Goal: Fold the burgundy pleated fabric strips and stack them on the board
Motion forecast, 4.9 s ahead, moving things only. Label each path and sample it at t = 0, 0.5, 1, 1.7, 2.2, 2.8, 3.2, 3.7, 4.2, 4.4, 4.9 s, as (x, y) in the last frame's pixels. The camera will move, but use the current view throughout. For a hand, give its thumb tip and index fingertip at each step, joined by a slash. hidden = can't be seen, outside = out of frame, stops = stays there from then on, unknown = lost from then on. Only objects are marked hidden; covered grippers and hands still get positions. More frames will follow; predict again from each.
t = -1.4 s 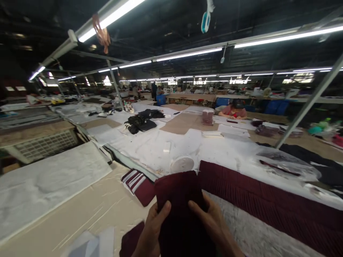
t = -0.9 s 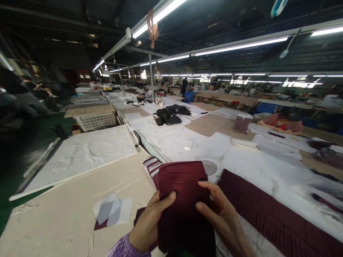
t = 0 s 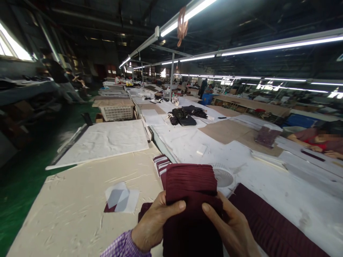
stack of burgundy fabric pieces: (191, 210) (186, 212) (185, 214) (186, 217) (185, 216) (184, 215) (181, 212) (181, 209) (182, 210) (181, 211) (179, 210)
left hand: (187, 203)/(190, 190) (182, 202)/(185, 191) (181, 203)/(183, 197) (166, 188)/(183, 186) (163, 185)/(183, 184) (161, 184)/(184, 185) (179, 203)/(181, 188) (178, 202)/(181, 186) (180, 207)/(183, 187) (181, 205)/(184, 188) (178, 202)/(180, 187)
right hand: (203, 202)/(199, 192) (203, 203)/(206, 192) (198, 213)/(195, 205) (201, 213)/(196, 198) (204, 213)/(199, 202) (196, 208)/(190, 198) (194, 204)/(195, 195) (194, 201)/(192, 196) (193, 201)/(192, 192) (196, 202)/(199, 189) (192, 204)/(187, 194)

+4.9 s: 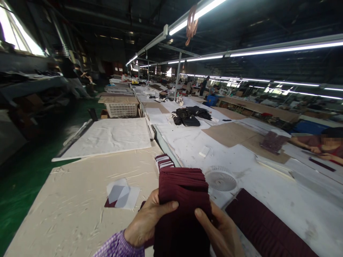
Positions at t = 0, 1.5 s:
left hand: (181, 204)/(184, 188) (180, 216)/(186, 196)
right hand: (196, 208)/(190, 196) (201, 219)/(202, 201)

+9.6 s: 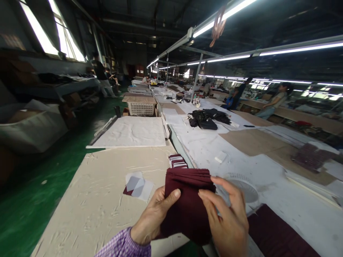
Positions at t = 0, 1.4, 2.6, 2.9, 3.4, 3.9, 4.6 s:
stack of burgundy fabric pieces: (188, 204) (196, 201) (199, 207) (196, 206) (197, 205) (198, 207) (199, 211)
left hand: (182, 189)/(188, 190) (188, 187)/(191, 183) (192, 195)/(196, 187) (190, 194)/(192, 192) (176, 179)/(185, 178) (177, 185)/(190, 182) (179, 192)/(189, 187)
right hand: (207, 192)/(200, 192) (208, 194)/(206, 192) (214, 192)/(215, 185) (215, 199)/(216, 194) (213, 198)/(211, 196) (214, 200)/(208, 191) (210, 197)/(205, 187)

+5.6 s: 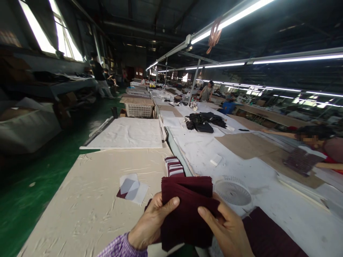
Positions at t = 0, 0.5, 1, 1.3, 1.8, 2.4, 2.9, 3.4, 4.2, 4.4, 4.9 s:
stack of burgundy fabric pieces: (188, 212) (189, 215) (190, 217) (190, 215) (181, 207) (189, 208) (191, 208) (191, 210) (186, 210) (189, 209) (188, 214)
left hand: (181, 199)/(186, 193) (165, 183)/(184, 181) (167, 183)/(182, 182) (163, 178)/(177, 176) (157, 171)/(167, 168) (166, 174)/(184, 175) (167, 176)/(184, 172) (165, 177)/(187, 179) (181, 198)/(184, 189) (177, 194)/(183, 184) (171, 185)/(173, 193)
right hand: (199, 203)/(196, 198) (201, 202)/(197, 194) (203, 207)/(196, 196) (207, 206)/(200, 193) (206, 219)/(200, 213) (207, 203)/(201, 201) (202, 198)/(195, 185) (201, 198)/(195, 191) (198, 201)/(195, 189) (199, 200)/(196, 191) (196, 206)/(193, 206)

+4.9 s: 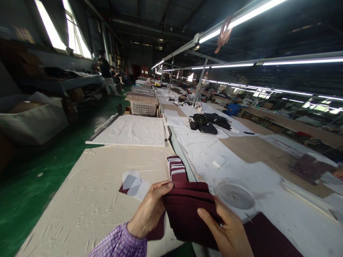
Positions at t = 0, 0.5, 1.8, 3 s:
stack of burgundy fabric pieces: (192, 213) (192, 212) (190, 211) (184, 215)
left hand: (176, 184)/(178, 191) (174, 182)/(181, 187) (186, 200)/(189, 188) (182, 202)/(185, 189)
right hand: (200, 206)/(197, 206) (203, 208)/(197, 199) (199, 198)/(199, 188) (201, 197)/(203, 188)

